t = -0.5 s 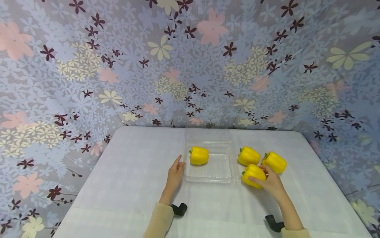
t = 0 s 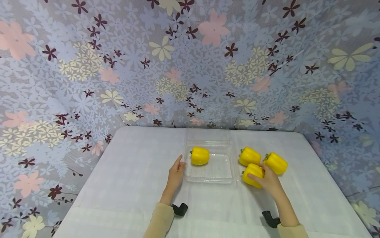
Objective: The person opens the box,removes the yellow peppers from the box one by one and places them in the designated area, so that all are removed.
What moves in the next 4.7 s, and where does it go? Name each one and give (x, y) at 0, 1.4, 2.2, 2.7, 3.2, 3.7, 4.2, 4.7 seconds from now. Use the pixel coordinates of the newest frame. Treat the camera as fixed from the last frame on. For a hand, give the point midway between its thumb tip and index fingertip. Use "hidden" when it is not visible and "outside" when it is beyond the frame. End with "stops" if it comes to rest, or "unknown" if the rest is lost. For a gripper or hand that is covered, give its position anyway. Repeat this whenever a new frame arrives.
yellow bell pepper: (200, 156) (200, 156) (198, 156) (200, 157) (216, 151) (244, 151) (269, 160) (284, 178)
right hand: (258, 168) (203, 150) (202, 154) (204, 155) (221, 148) (250, 147) (275, 156) (289, 174)

